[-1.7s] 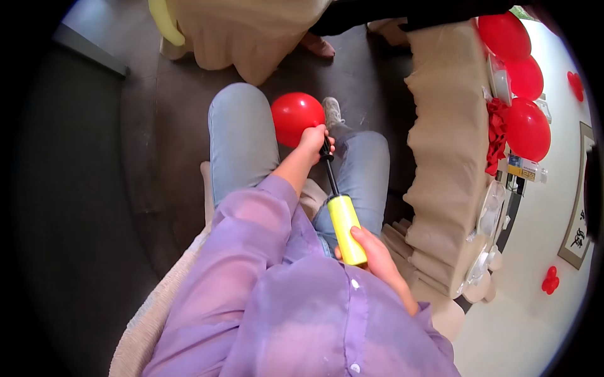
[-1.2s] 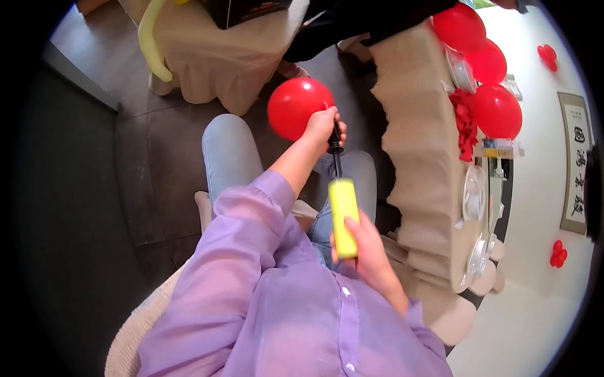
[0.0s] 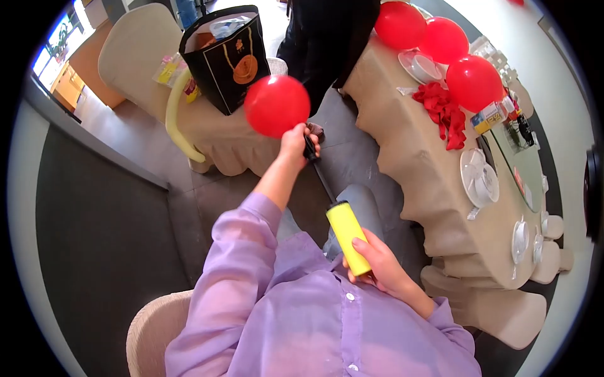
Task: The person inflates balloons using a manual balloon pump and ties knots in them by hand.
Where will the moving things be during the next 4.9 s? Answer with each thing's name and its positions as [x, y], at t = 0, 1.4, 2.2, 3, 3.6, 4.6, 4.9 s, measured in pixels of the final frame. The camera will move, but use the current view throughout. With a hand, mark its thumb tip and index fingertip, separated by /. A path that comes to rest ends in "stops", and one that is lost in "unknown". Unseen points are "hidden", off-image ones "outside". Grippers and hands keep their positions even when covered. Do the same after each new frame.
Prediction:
yellow and black balloon pump: [343, 224] [337, 214] [344, 221] [344, 220] [338, 213] [296, 245] [288, 260]
red balloon: [277, 106] [264, 131] [269, 122] [292, 117] [273, 135] [331, 136] [369, 114]
left hand: [304, 124]/[308, 131] [297, 132]/[302, 139] [301, 127]/[306, 135] [294, 125]/[300, 131] [306, 129]/[310, 138] [338, 187]/[332, 200] [325, 208]/[315, 221]
right hand: [356, 239]/[346, 234] [354, 220]/[342, 218] [364, 229]/[350, 226] [359, 227]/[347, 223] [346, 221]/[339, 212] [337, 178]/[331, 181] [353, 154]/[349, 160]

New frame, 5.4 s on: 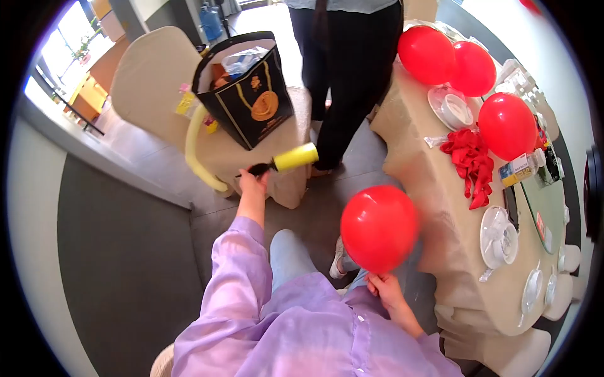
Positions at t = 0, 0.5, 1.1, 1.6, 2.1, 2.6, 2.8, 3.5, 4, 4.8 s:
yellow and black balloon pump: [287, 160] [282, 131] stops
red balloon: [379, 229] [365, 201] [343, 275] [356, 289] [363, 296] [314, 296] [318, 236] [372, 186] [370, 194] [370, 200]
left hand: [239, 168]/[251, 164] [277, 155]/[281, 152] [379, 296]/[380, 290] [391, 300]/[407, 284] [382, 269]/[388, 266] [340, 274]/[337, 268] [341, 250]/[337, 246] [364, 255]/[377, 237] [375, 258]/[381, 233] [372, 256]/[382, 241]
right hand: [372, 273]/[367, 279] [361, 245]/[357, 253] [372, 302]/[374, 299] [393, 286]/[394, 285] [393, 255]/[386, 268] [347, 259]/[342, 270] [348, 239]/[344, 250] [377, 238]/[374, 239] [381, 240]/[387, 237] [386, 244]/[390, 243]

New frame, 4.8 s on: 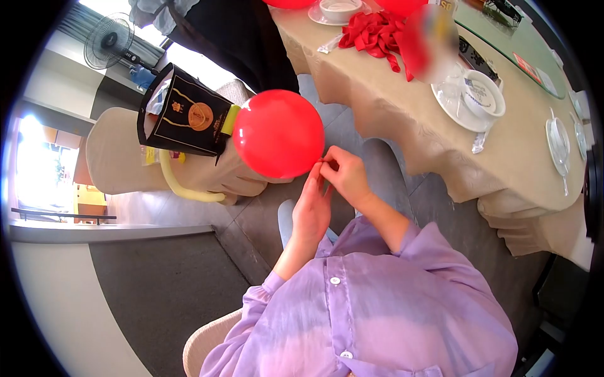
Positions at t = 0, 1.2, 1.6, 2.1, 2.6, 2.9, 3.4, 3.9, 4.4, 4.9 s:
red balloon: [278, 134] [311, 129] [327, 140] [356, 176] hidden outside outside [526, 24] hidden hidden
left hand: [311, 182]/[321, 163] [325, 178]/[327, 182] [322, 187]/[323, 191] [324, 167]/[324, 173] [286, 202]/[286, 209] [291, 197]/[290, 204] [274, 197]/[275, 203] [227, 177]/[227, 178] [226, 165]/[215, 161] [241, 163]/[246, 167]
right hand: [325, 163]/[330, 161] [333, 183]/[339, 180] [335, 178]/[331, 165] [347, 159]/[342, 142] unknown

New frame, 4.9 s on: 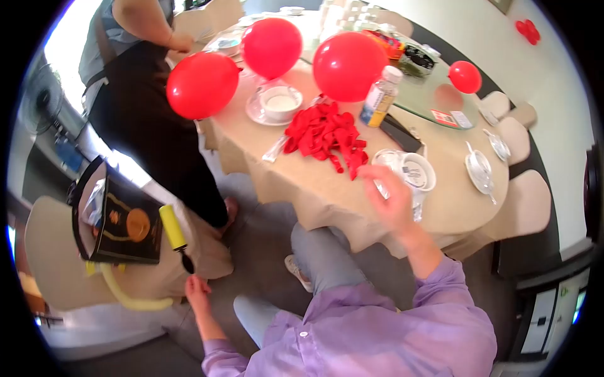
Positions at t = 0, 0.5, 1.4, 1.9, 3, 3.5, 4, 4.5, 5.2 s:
yellow and black balloon pump: [176, 236] [326, 291] [374, 283] [327, 303] [342, 308] [338, 313] [334, 312] [330, 313] [286, 298]
red balloon: hidden hidden [294, 263] [283, 282] [271, 294] [260, 297] [259, 288] [260, 291] [230, 287]
left hand: [194, 275]/[200, 278] [285, 300]/[280, 296] [278, 249]/[296, 246] [249, 285]/[271, 284] [263, 295]/[275, 290] [269, 295]/[284, 286] [268, 295]/[292, 284] [276, 292]/[285, 285] [237, 281]/[239, 283]
right hand: [368, 184]/[367, 176] [326, 307]/[318, 283] [370, 289]/[360, 270] [316, 308]/[298, 293] [325, 320]/[317, 297] [321, 324]/[313, 303] [319, 320]/[311, 305] [314, 319]/[307, 305] [301, 317]/[306, 311]

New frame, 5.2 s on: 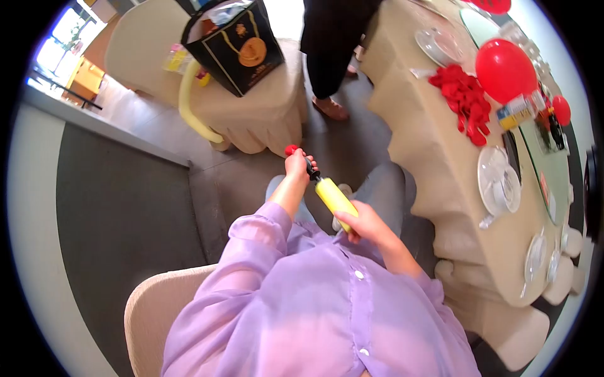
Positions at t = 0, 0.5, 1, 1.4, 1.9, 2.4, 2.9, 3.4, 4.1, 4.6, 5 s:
yellow and black balloon pump: [331, 196] [337, 191] [352, 212] [349, 216] [353, 221] [352, 213] [351, 200] [343, 191] [353, 222] [349, 207] [348, 217]
red balloon: [292, 151] [302, 128] [307, 115] [304, 119] [298, 116] [299, 120] [314, 126] [310, 114] [296, 120] [303, 129] [290, 133]
left hand: [302, 151]/[303, 153] [319, 133]/[320, 140] [325, 126]/[326, 132] [322, 132]/[323, 137] [322, 131]/[323, 136] [324, 129]/[326, 134] [336, 136]/[337, 141] [331, 134]/[331, 139] [323, 135]/[323, 141] [330, 140]/[332, 146] [318, 147]/[319, 152]
right hand: [337, 213]/[343, 216] [344, 206]/[341, 212] [362, 230]/[352, 238] [360, 231]/[350, 241] [364, 235]/[357, 242] [362, 233]/[354, 240] [361, 217]/[354, 226] [354, 209]/[348, 218] [370, 231]/[361, 241] [359, 221]/[351, 229] [363, 225]/[356, 237]

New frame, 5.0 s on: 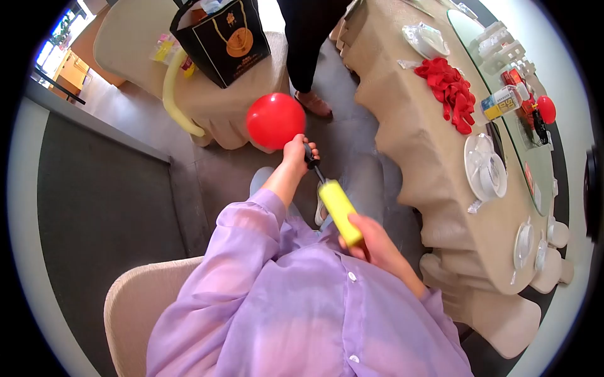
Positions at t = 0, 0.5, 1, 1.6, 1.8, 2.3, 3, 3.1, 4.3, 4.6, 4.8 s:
yellow and black balloon pump: [336, 204] [334, 197] [320, 195] [324, 194] [339, 212] [332, 187] [338, 200] [343, 196] [350, 205] [347, 177] [348, 196]
red balloon: [276, 121] [273, 141] [256, 144] [277, 95] [271, 105] [273, 111] [284, 67] [272, 81] [283, 60] [334, 69] [278, 86]
left hand: [304, 135]/[305, 140] [303, 144]/[305, 149] [291, 144]/[294, 150] [298, 131]/[299, 135] [297, 125]/[300, 130] [309, 122]/[311, 129] [310, 98]/[309, 104] [313, 101]/[315, 108] [321, 96]/[320, 102] [332, 100]/[333, 106] [326, 109]/[327, 115]
right hand: [353, 209]/[346, 222] [351, 205]/[343, 216] [336, 205]/[329, 213] [339, 208]/[331, 217] [353, 221]/[344, 229] [346, 202]/[337, 206] [360, 219]/[347, 220] [360, 215]/[351, 215] [370, 223]/[357, 228] [366, 196]/[354, 203] [365, 211]/[355, 218]

